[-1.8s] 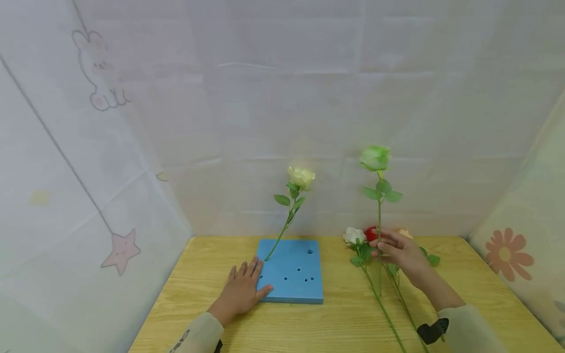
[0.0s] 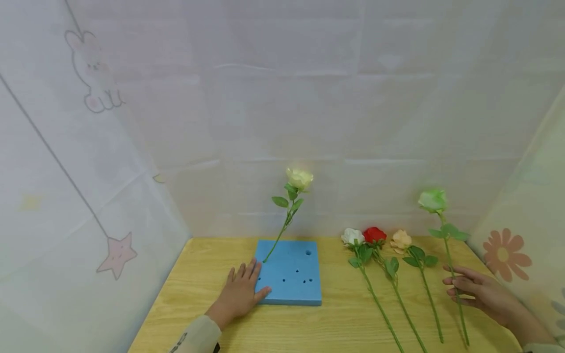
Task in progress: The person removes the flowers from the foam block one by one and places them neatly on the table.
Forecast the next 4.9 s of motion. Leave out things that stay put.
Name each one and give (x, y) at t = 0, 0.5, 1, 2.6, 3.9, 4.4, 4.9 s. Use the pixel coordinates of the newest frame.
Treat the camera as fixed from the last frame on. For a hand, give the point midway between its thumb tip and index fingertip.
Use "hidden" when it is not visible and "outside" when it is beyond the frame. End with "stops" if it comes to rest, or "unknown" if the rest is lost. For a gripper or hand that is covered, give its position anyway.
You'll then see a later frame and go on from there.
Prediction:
light green rose: (448, 247) (455, 256) (451, 263) (443, 272) stops
right hand: (447, 273) (453, 283) (451, 289) (446, 289) (366, 255) (340, 250) (326, 246)

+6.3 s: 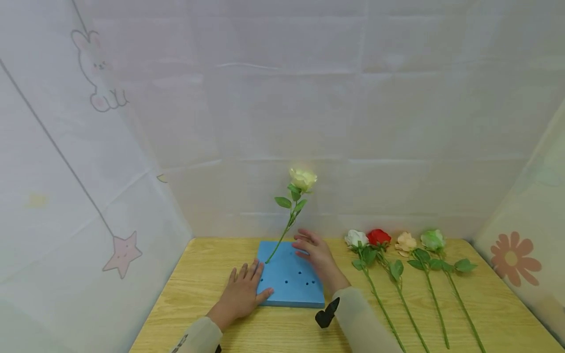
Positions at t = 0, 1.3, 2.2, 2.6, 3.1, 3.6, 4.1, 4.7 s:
pale yellow rose: (292, 213) (292, 213) (290, 212) (292, 211) (292, 208) (294, 204) (297, 202) (306, 202)
right hand: (291, 235) (274, 235) (269, 235) (270, 233) (271, 230) (273, 228) (276, 227) (285, 229)

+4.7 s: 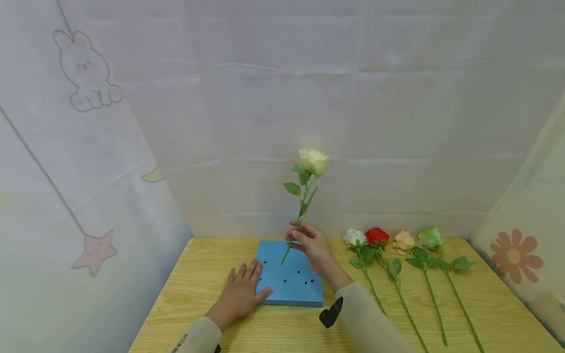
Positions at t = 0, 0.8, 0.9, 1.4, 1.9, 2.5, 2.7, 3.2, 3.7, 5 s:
pale yellow rose: (304, 201) (318, 207) (319, 209) (337, 217) (361, 223) (389, 231) (403, 234) (428, 242) (445, 247) (475, 259)
right hand: (283, 227) (300, 236) (302, 236) (323, 244) (346, 249) (377, 257) (393, 259) (418, 264) (439, 269) (470, 274)

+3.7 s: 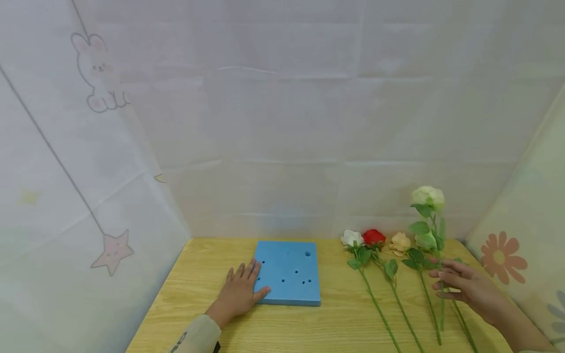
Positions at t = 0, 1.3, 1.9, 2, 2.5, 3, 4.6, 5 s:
pale yellow rose: (438, 246) (468, 259) (480, 273) (479, 273) (480, 274) (479, 278) (471, 281) (469, 280)
right hand: (432, 268) (463, 273) (474, 284) (474, 284) (474, 287) (472, 290) stops

